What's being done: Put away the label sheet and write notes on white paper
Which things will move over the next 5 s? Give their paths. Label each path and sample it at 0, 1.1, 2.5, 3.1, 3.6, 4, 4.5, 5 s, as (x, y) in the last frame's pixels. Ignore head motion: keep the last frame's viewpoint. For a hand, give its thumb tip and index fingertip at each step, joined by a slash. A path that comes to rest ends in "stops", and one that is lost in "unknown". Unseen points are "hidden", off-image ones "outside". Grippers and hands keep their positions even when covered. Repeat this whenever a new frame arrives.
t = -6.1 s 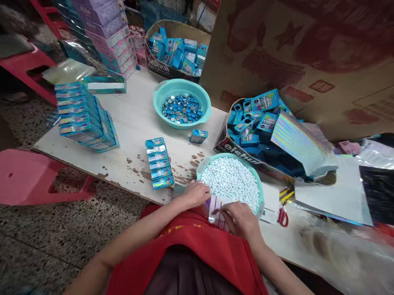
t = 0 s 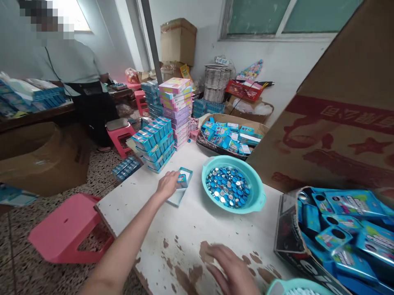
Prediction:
empty blue display tray: (180, 187) (182, 178) (192, 185) hidden hidden hidden hidden hidden
left hand: (178, 184)/(181, 178) (174, 182)/(173, 177) outside/(235, 265) unknown
right hand: (200, 250)/(193, 241) (220, 248)/(216, 236) unknown

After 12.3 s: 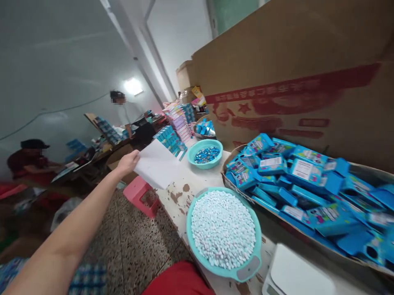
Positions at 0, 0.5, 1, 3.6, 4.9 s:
white paper sheet: (156, 164) (148, 194) (169, 185) (165, 180) (165, 179)
slim clear pen: hidden hidden (184, 185) (162, 176) (158, 176)
left hand: (139, 156)/(139, 158) (143, 179)/(145, 181) (170, 170)/(172, 169) (152, 191)/(150, 197) (157, 175)/(156, 176)

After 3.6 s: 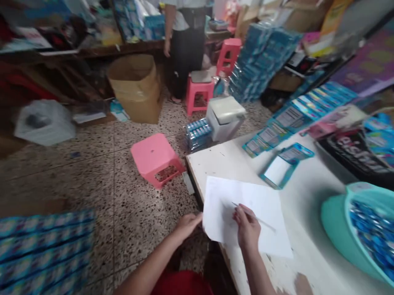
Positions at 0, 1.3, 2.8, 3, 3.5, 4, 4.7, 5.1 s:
slim clear pen: (254, 217) (245, 213) (231, 208) (233, 208) (235, 208) (234, 207) (258, 208) (250, 271)
left hand: (205, 215)/(199, 225) (214, 173)/(209, 172) (213, 173)/(209, 172) (214, 173)/(209, 172) (214, 173)/(209, 172) (214, 173)/(209, 172) (197, 173)/(196, 172) (189, 254)/(184, 247)
right hand: (240, 206)/(239, 207) (230, 197)/(232, 199) (220, 196)/(220, 201) (221, 197)/(221, 201) (223, 196)/(223, 199) (223, 195)/(223, 199) (242, 198)/(241, 202) (231, 256)/(229, 249)

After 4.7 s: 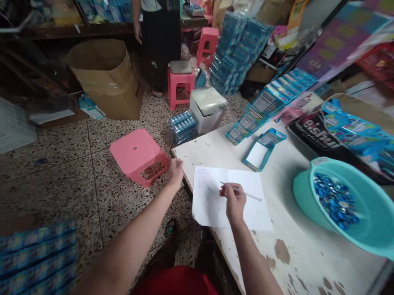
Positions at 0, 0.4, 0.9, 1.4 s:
slim clear pen: (241, 192) (237, 248) (219, 251) (227, 274)
left hand: (184, 166)/(183, 165) (180, 245)/(175, 240) (183, 250)/(187, 245) (190, 259)/(193, 255)
right hand: (227, 184)/(227, 188) (219, 238)/(218, 232) (208, 257)/(206, 244) (217, 282)/(213, 271)

